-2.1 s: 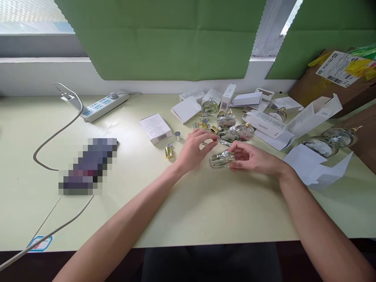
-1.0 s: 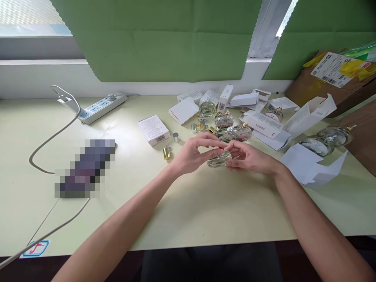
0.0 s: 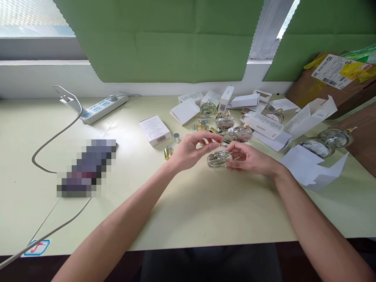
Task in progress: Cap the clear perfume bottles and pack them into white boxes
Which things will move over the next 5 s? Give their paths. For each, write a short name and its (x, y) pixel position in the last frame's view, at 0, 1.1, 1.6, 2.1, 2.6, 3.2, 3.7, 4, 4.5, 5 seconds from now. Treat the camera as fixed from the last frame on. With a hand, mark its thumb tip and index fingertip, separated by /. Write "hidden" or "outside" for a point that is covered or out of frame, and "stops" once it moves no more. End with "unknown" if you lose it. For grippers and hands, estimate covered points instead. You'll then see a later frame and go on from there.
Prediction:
small spray nozzle: (223, 143) (216, 144) (224, 149) (227, 150) (225, 149) (227, 151) (225, 150) (227, 150) hidden hidden
left hand: (219, 145)/(223, 140) (219, 148)/(217, 144) (223, 151)/(226, 148) (223, 154)/(233, 151) (223, 155)/(230, 149) (224, 154)/(231, 152) (223, 154)/(230, 149) (223, 154)/(233, 151) (224, 155)/(229, 149) (223, 152)/(229, 147)

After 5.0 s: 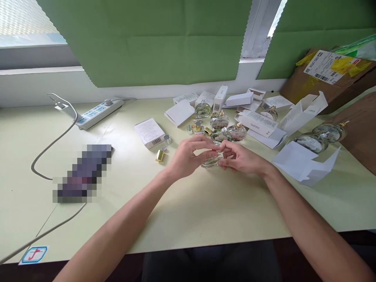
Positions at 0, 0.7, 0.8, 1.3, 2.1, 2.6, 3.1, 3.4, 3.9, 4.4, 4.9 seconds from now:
silver cylindrical cap: hidden hidden hidden hidden hidden (203, 140) (201, 140) (205, 141) (212, 146) (215, 150) hidden
left hand: (215, 152)/(221, 147) (218, 156)/(228, 147) (220, 158)/(227, 151) (219, 158)/(227, 149) (198, 144)/(202, 136) (203, 149)/(208, 147) (202, 143)/(205, 139) (202, 138)/(208, 136) (214, 149)/(218, 144) (218, 155)/(223, 148) (219, 154)/(221, 147)

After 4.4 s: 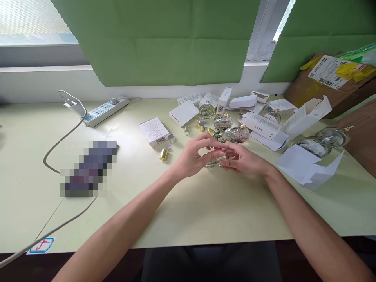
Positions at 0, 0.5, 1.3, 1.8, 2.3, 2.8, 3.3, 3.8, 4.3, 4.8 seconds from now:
round clear glass perfume bottle: (214, 161) (214, 158) (215, 158) (215, 159) (214, 158) (214, 157) (212, 154) (208, 154) (209, 156) (209, 159)
silver cylindrical cap: (219, 150) hidden hidden hidden hidden (213, 141) (213, 138) (208, 138) (208, 141) (208, 142)
left hand: (223, 154)/(228, 148) (223, 154)/(225, 147) (220, 156)/(225, 147) (219, 156)/(225, 149) (218, 153)/(225, 148) (212, 144)/(218, 134) (218, 159)/(216, 132) (213, 143)/(208, 133) (211, 144)/(214, 137) (210, 143)/(213, 127)
right hand: (220, 163)/(218, 155) (220, 163)/(220, 157) (219, 162)/(219, 158) (219, 162)/(219, 157) (219, 162)/(219, 157) (220, 153)/(219, 151) (220, 150)/(218, 148) (214, 153)/(213, 149) stops

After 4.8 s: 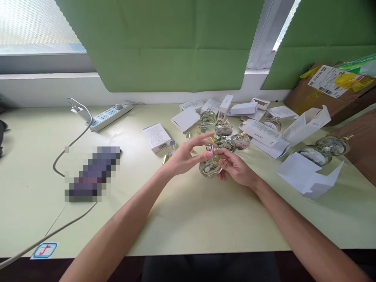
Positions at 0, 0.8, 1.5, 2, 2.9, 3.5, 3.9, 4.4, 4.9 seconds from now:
round clear glass perfume bottle: (210, 166) (208, 167) (209, 166) (209, 166) (240, 137) (230, 141) (221, 147) (222, 148) (210, 140)
silver cylindrical cap: (209, 150) (207, 152) (207, 151) (207, 151) (257, 116) (243, 121) (230, 129) (228, 129) (211, 117)
white printed perfume box: (157, 138) (157, 139) (148, 136) (141, 128) (202, 166) (203, 178) (203, 182) (205, 182) (206, 170)
left hand: (211, 151)/(214, 136) (157, 132)/(146, 125) (146, 120)/(139, 126) (139, 112)/(130, 117) (213, 162)/(205, 154) (217, 170)/(212, 162) (219, 174)/(214, 163) (220, 174)/(212, 163) (218, 165)/(208, 157)
right hand: (218, 161)/(213, 158) (215, 162)/(212, 159) (215, 163)/(212, 159) (215, 163)/(213, 159) (253, 135)/(244, 138) (241, 141)/(240, 140) (231, 148)/(232, 147) (230, 147)/(232, 145) (218, 142)/(220, 135)

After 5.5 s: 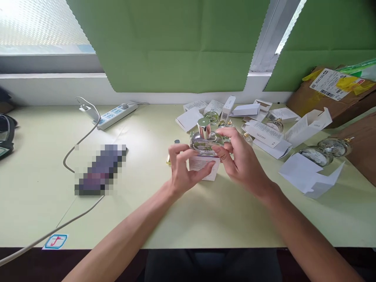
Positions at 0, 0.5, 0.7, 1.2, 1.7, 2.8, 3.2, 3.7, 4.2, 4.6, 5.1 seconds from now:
round clear glass perfume bottle: (206, 143) (206, 147) (206, 149) (207, 150) (206, 154) (202, 156) (203, 157) (202, 157) (203, 157) (201, 157) (199, 159)
silver cylindrical cap: (204, 128) (196, 140) (195, 142) (200, 143) (198, 142) hidden hidden hidden (192, 149) (194, 151) hidden
left hand: (211, 160)/(199, 153) (197, 156)/(198, 149) (197, 159)/(197, 151) (203, 160)/(201, 152) (203, 153)/(205, 142) (196, 154)/(212, 141) (202, 153)/(216, 144) (191, 157)/(220, 142) (194, 159)/(208, 141) (195, 155)/(207, 144) (190, 158)/(201, 149)
right hand: (215, 149)/(214, 137) (212, 160)/(210, 146) (211, 161)/(206, 145) (214, 161)/(208, 147) (208, 169)/(207, 144) (205, 167)/(212, 134) (205, 169)/(213, 134) (204, 169)/(210, 135) (205, 170)/(209, 146) (207, 169)/(205, 154) (206, 168)/(201, 159)

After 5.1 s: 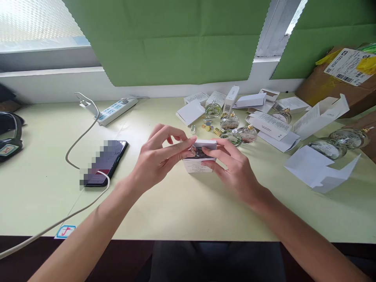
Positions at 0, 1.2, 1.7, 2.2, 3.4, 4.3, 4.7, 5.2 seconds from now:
silver cylindrical cap: hidden (191, 154) (188, 152) (191, 152) (189, 154) hidden hidden (201, 148)
left hand: (188, 152)/(200, 143) (191, 162)/(191, 151) (180, 157)/(191, 149) (180, 157)/(189, 151) (183, 152)/(191, 150) (194, 162)/(208, 156) (189, 166)/(202, 156) (195, 158)/(187, 142)
right hand: (206, 163)/(200, 153) (207, 161)/(203, 155) (206, 161)/(201, 156) (202, 165)/(206, 138) (196, 168)/(204, 146) (196, 168)/(201, 145) (196, 168)/(201, 141) (205, 160)/(206, 140)

